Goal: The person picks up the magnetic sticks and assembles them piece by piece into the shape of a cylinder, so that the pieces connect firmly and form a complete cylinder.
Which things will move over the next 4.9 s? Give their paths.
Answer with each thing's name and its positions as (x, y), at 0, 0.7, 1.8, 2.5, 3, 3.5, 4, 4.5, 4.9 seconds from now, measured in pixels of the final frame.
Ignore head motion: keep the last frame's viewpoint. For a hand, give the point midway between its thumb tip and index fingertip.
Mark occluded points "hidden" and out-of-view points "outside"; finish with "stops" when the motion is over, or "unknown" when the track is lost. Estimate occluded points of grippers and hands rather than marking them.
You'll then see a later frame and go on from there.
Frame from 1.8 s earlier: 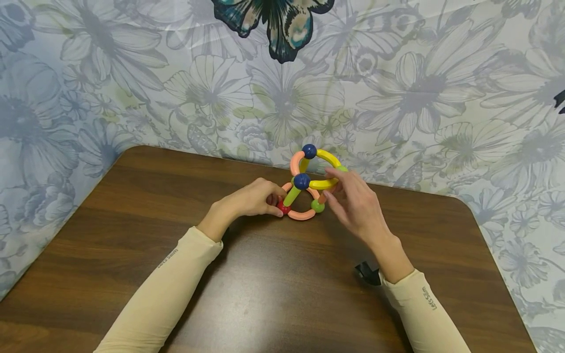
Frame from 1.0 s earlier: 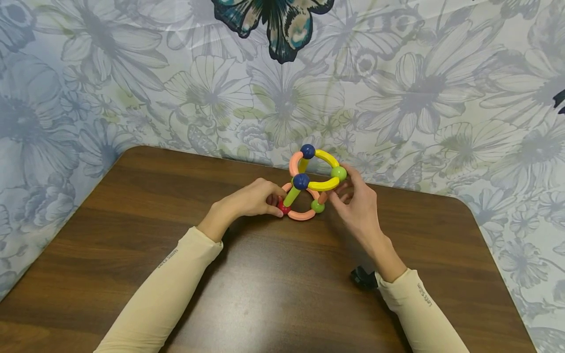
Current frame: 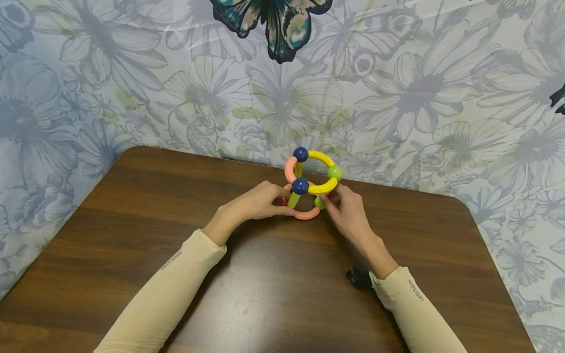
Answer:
colorful magnetic stick cylinder: (309, 184) (318, 189) (317, 189) (319, 185) (319, 179) (318, 181) (317, 182) stops
left hand: (283, 212) (299, 219) (290, 194) (290, 200) (295, 199) (288, 198) (285, 188) (282, 190) (280, 190)
right hand: (315, 195) (326, 194) (309, 213) (321, 208) (323, 196) (323, 200) (322, 199) (315, 199) (314, 199)

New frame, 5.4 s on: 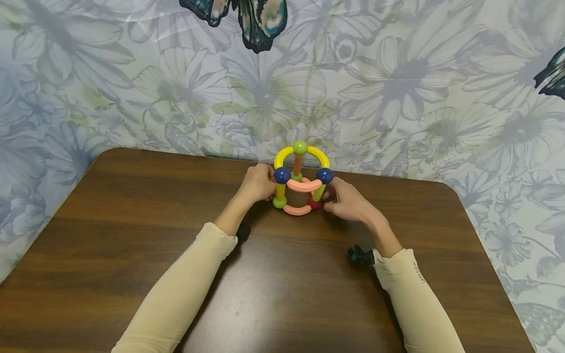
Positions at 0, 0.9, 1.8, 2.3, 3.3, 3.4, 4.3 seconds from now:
left hand: (268, 184) (272, 188) (289, 180) (289, 179) (289, 179) (287, 180) (276, 176)
right hand: (312, 195) (309, 182) (303, 185) (306, 185) (309, 185) (314, 186) (309, 212)

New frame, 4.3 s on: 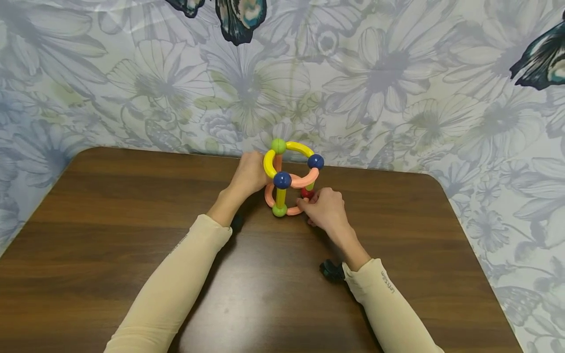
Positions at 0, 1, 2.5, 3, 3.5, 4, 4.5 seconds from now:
colorful magnetic stick cylinder: (290, 179) (297, 176) (308, 176) (308, 176) (308, 175) (306, 175) (286, 169)
left hand: (262, 172) (274, 180) (284, 186) (283, 186) (282, 186) (280, 185) (263, 174)
right hand: (297, 208) (308, 188) (294, 209) (294, 208) (290, 207) (313, 204) (305, 199)

